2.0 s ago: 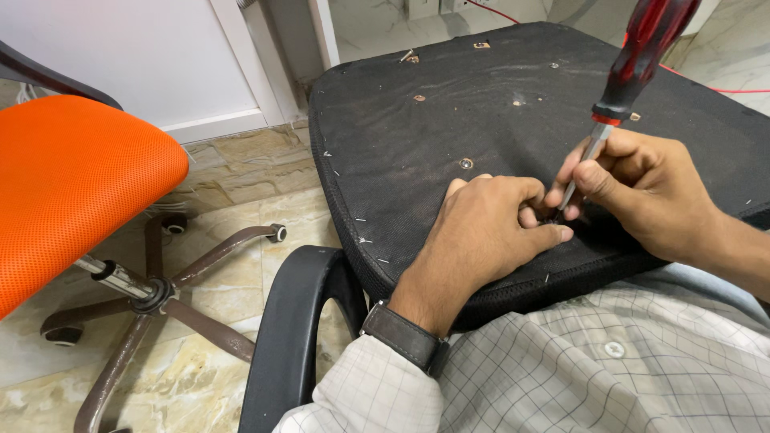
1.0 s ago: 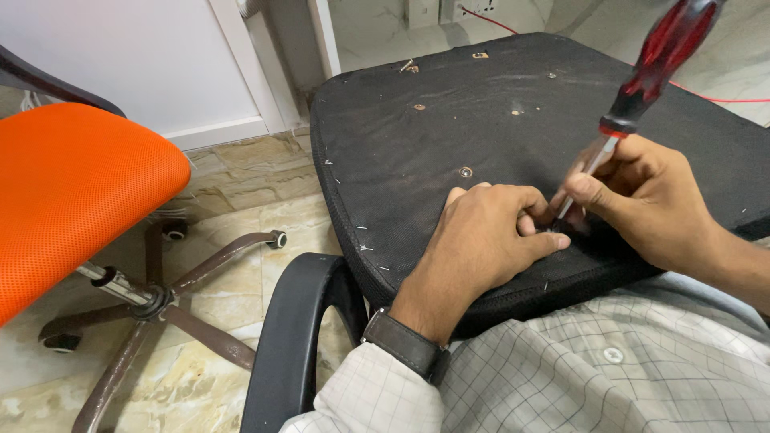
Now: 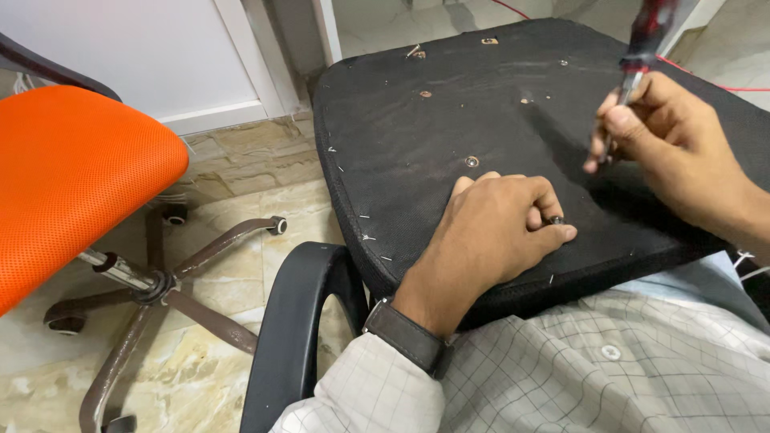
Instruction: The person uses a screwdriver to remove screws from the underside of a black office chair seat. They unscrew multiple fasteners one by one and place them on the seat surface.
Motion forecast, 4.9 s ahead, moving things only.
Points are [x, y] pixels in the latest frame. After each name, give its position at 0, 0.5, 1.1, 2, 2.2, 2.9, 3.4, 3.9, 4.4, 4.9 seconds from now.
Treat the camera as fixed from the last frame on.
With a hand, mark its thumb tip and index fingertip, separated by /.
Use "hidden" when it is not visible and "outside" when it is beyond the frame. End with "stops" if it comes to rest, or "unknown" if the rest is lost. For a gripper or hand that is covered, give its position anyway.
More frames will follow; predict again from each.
red and black screwdriver: [640, 55] [644, 97] [683, 193] [638, 184] [618, 157] [601, 124] [586, 126] [598, 126] [591, 121] [578, 127]
small dark screw: [555, 221] [560, 267] [537, 299] [537, 288] [526, 275] [527, 226] stops
left hand: [572, 234]/[552, 224] [577, 284]/[558, 269] [555, 317]/[530, 300] [554, 303]/[532, 289] [541, 290]/[521, 274] [544, 242]/[518, 234] stops
right hand: [615, 113]/[604, 117] [655, 119]/[643, 137] [611, 199]/[604, 206] [591, 190]/[577, 196] [581, 172]/[564, 188] [573, 139]/[563, 162] [562, 134]/[554, 159] [578, 130]/[566, 164] [573, 134]/[561, 168] [559, 166]/[550, 171]

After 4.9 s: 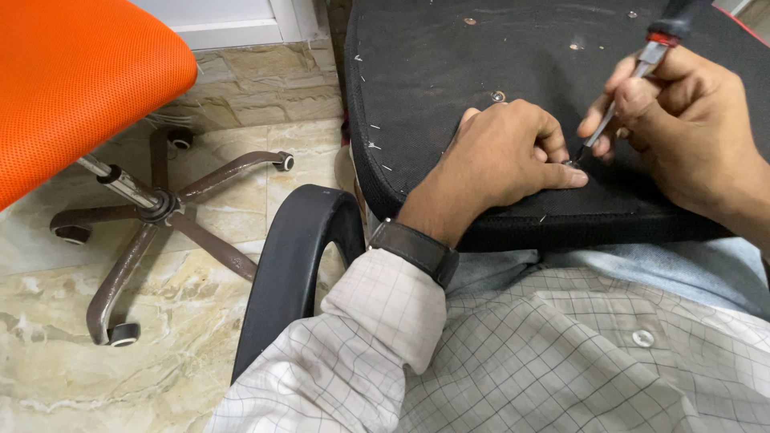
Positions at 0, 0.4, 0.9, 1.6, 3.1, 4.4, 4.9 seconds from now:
red and black screwdriver: [668, 29] [672, 32] [699, 47] [688, 41] [750, 27] outside outside
black chair seat: [571, 93] [571, 93] [571, 93] [571, 93] [571, 93] [577, 97] [607, 97]
small dark screw: [569, 164] [574, 163] [575, 168] [576, 167] [574, 157] [588, 137] [522, 41]
left hand: [582, 183]/[550, 171] [567, 174]/[557, 165] [567, 175]/[556, 165] [570, 179]/[553, 169] [583, 170]/[571, 167] [608, 142]/[579, 143] [531, 42]/[514, 48]
right hand: [628, 84]/[613, 91] [622, 85]/[614, 90] [624, 107]/[616, 113] [631, 103]/[608, 99] [717, 35]/[688, 77] outside outside

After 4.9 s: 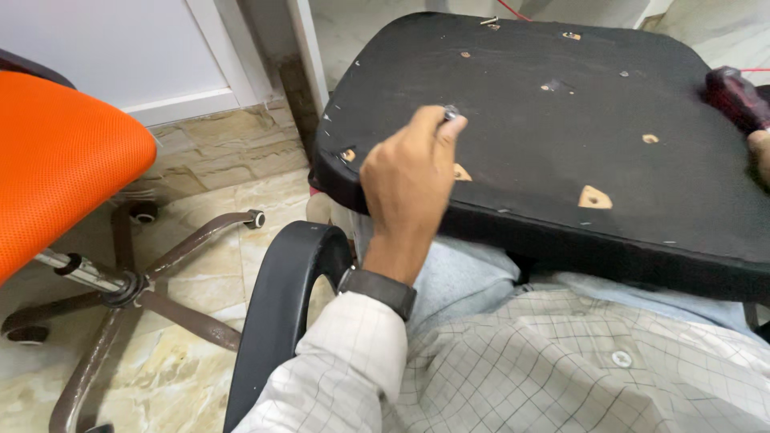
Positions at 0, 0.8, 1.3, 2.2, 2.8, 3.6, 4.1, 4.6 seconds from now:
red and black screwdriver: [753, 119] [632, 155] [525, 77] [507, 93] [481, 88] [436, 88] [438, 74] [470, 74]
black chair seat: [545, 132] [498, 137] [499, 143] [493, 150] [507, 144] [507, 144] [507, 144] [520, 132]
small dark screw: [450, 113] [467, 154] [482, 159] [402, 162] [402, 155] hidden hidden [404, 82]
left hand: [457, 114]/[444, 118] [479, 161]/[468, 166] [490, 168]/[474, 170] [413, 167]/[403, 172] [413, 164]/[398, 169] [394, 47]/[421, 51] [400, 37]/[416, 48] [394, 78]/[402, 98]
right hand: [725, 125]/[721, 126] [651, 174]/[649, 185] [541, 96]/[566, 126] [524, 110]/[540, 139] [447, 136]/[455, 147] [436, 164]/[432, 155] [437, 108]/[414, 85] [427, 95]/[480, 109]

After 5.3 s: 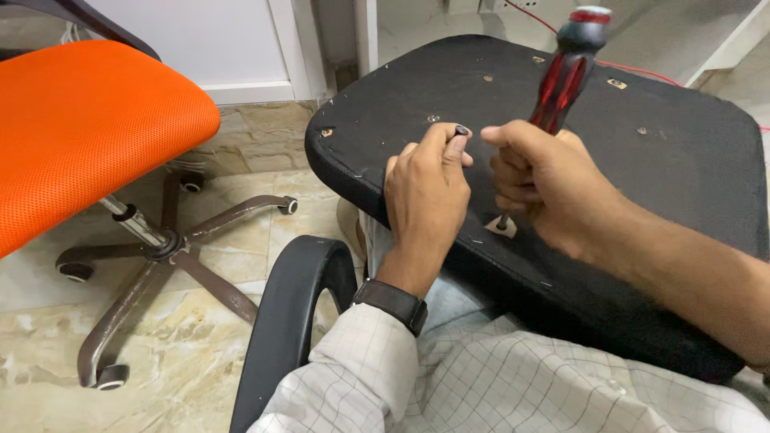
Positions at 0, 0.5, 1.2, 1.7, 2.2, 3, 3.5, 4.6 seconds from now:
red and black screwdriver: [543, 124] [648, 94] [597, 128] [641, 131] [608, 143] [629, 112] [601, 131] [584, 127]
black chair seat: [544, 173] [531, 173] [526, 181] stops
small dark screw: [462, 131] [513, 207] [546, 230] [511, 226] [516, 231] [501, 225] [494, 225] [495, 229]
left hand: [461, 135]/[464, 138] [521, 222]/[505, 218] [546, 246]/[533, 232] [517, 246]/[503, 239] [519, 250]/[499, 243] [502, 240]/[489, 235] [498, 238]/[482, 239] [502, 240]/[487, 236]
right hand: [491, 131]/[545, 163] [637, 76]/[616, 112] [574, 147]/[565, 149] [605, 147]/[589, 149] [570, 156]/[564, 177] [584, 118]/[579, 135] [563, 145]/[558, 153] [551, 148]/[546, 149]

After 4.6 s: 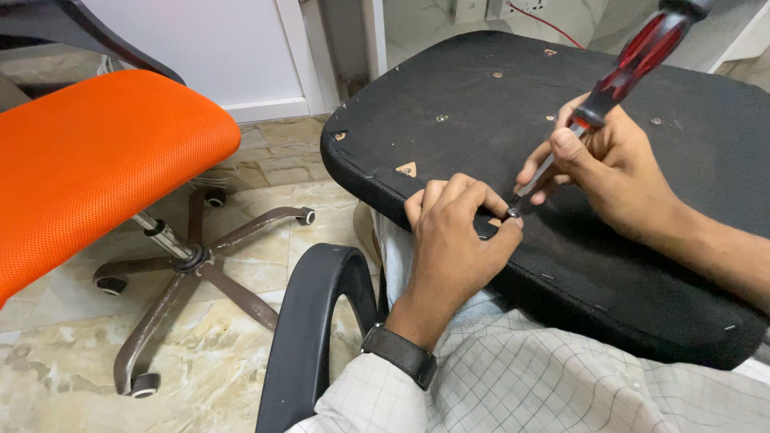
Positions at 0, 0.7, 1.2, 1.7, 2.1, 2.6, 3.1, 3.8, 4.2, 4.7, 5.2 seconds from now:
red and black screwdriver: [596, 107] [607, 109] [615, 108] [605, 113] [603, 111] [617, 110] [605, 108] [586, 105] [577, 101] [574, 94] [564, 95]
left hand: [518, 224]/[503, 221] [517, 218]/[509, 205] [518, 220]/[513, 209] [518, 220]/[512, 211] [519, 219]/[511, 209] [517, 217]/[509, 207] [517, 217]/[511, 207] [518, 218]/[505, 207] [516, 225]/[501, 213] stops
right hand: [563, 130]/[558, 131] [570, 132]/[565, 132] [579, 127]/[571, 131] [571, 134]/[566, 137] [568, 135]/[564, 128] [572, 135]/[572, 127] [567, 137]/[566, 130] [548, 150]/[532, 143] [541, 149]/[531, 158] [540, 144]/[529, 155] [536, 151]/[522, 160]

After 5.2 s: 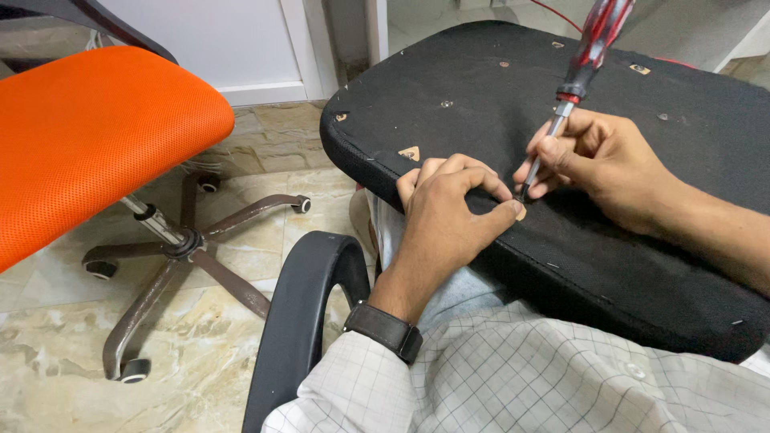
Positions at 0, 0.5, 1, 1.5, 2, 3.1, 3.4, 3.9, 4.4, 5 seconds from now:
red and black screwdriver: [575, 83] [582, 85] [583, 87] [572, 80] [593, 89] [580, 83] [581, 86] [576, 83] [588, 87] [568, 79]
right hand: [543, 141]/[529, 150] [548, 140]/[535, 148] [549, 139]/[526, 152] [548, 145]/[527, 152] [562, 134]/[532, 155] [548, 142]/[526, 154] [545, 145]/[531, 161] [550, 138]/[525, 161] [558, 141]/[518, 147] [546, 144]/[525, 149]

